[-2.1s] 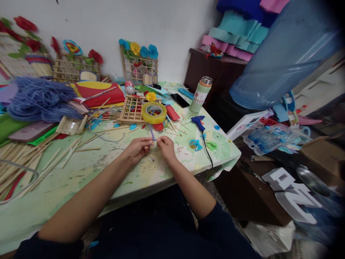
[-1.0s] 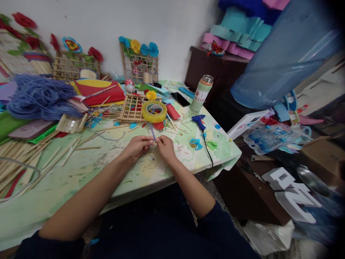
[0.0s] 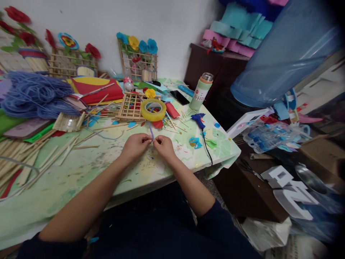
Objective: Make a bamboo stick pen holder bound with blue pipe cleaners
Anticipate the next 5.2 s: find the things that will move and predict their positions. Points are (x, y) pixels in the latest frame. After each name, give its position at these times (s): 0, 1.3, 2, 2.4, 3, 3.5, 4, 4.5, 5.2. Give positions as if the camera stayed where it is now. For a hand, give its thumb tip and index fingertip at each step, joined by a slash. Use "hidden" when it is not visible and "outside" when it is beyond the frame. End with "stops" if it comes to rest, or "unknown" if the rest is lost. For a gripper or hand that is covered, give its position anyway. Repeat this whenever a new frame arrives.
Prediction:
stick wrapped in blue yarn: (152, 134) (155, 134) (153, 134) (152, 134) (153, 134) (150, 133) (145, 133) (143, 134) (142, 135)
blue hot glue gun: (198, 119) (198, 119) (198, 119) (198, 119) (198, 119) (198, 119) (198, 119) (199, 118) (173, 128)
left hand: (152, 141)/(154, 141) (156, 144)/(156, 145) (157, 141)/(156, 143) (156, 142)/(154, 144) (156, 141)/(154, 144) (155, 138)/(151, 141) (149, 143)/(146, 145) (145, 144)/(142, 146) (143, 145)/(142, 146)
right hand: (154, 140)/(154, 145) (157, 136)/(157, 140) (158, 140)/(156, 143) (156, 142)/(156, 146) (153, 143)/(155, 147) (152, 146)/(150, 143) (197, 132)/(204, 125) (197, 124)/(203, 123) (176, 137)/(173, 142)

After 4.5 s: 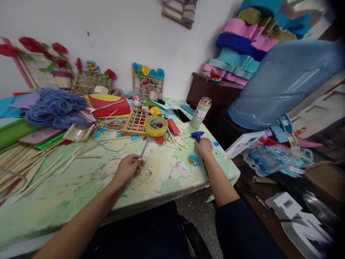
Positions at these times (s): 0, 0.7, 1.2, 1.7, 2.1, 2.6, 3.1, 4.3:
blue hot glue gun: (198, 136) (172, 145) (153, 160) (152, 161) (153, 162) (153, 159) (155, 159) (152, 163)
left hand: (145, 159)/(142, 160) (143, 159)/(141, 160) (141, 159)/(141, 161) (141, 159)/(141, 161) (140, 160)/(140, 160) (140, 158)/(140, 160) (139, 160)/(139, 162) (136, 161)/(136, 164)
right hand: (196, 142)/(202, 141) (175, 154)/(172, 159) (156, 169)/(156, 179) (155, 171)/(155, 181) (155, 173)/(155, 182) (155, 168)/(155, 178) (158, 168)/(157, 179) (154, 172)/(156, 181)

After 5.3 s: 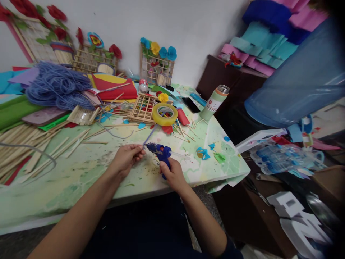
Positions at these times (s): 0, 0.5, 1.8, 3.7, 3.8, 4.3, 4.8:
blue hot glue gun: (162, 153) (162, 153) (159, 154) (188, 138) stops
right hand: (161, 162)/(162, 171) (160, 162)/(162, 170) (158, 163)/(162, 170) (146, 137)/(145, 139) (147, 137)/(146, 139) (147, 138)/(146, 139) (144, 136)/(144, 138)

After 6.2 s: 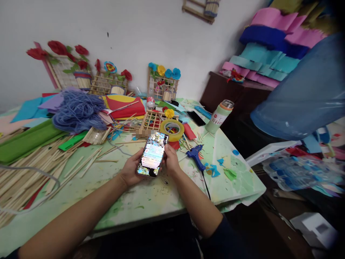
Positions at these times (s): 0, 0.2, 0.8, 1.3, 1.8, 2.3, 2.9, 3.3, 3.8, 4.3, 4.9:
right hand: (164, 143)/(160, 150) (162, 145)/(159, 146) (159, 149)/(158, 146) (162, 146)/(159, 145) stops

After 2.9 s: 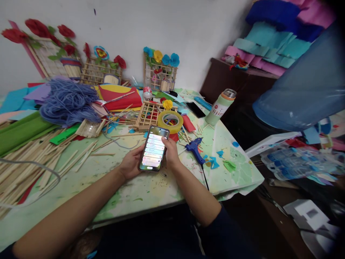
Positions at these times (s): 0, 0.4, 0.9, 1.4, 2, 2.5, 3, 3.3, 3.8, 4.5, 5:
right hand: (161, 137)/(158, 138) (162, 135)/(159, 138) (161, 136)/(158, 138) (161, 136)/(158, 137) (160, 136)/(158, 137) (160, 137)/(158, 136) (155, 144)/(155, 138) (152, 147)/(154, 137) (153, 147)/(154, 137) (156, 140)/(157, 135) (158, 137)/(158, 134)

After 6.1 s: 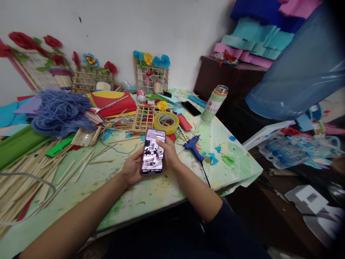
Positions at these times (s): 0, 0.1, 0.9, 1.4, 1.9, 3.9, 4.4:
blue hot glue gun: (192, 145) (192, 145) (192, 145) (192, 145) (192, 145) (193, 147) (208, 132)
smartphone in a mauve case: (154, 152) (154, 152) (153, 152) (148, 147) (149, 146) hidden hidden
left hand: (147, 148)/(157, 146) (147, 148)/(157, 146) (146, 148)/(156, 145) (140, 142)/(154, 140) (140, 141)/(154, 139) unknown
right hand: (155, 140)/(155, 136) (155, 141)/(155, 136) (155, 141)/(155, 136) (156, 139)/(158, 140) (157, 139)/(160, 141) (193, 155)/(197, 150) (207, 136)/(212, 135)

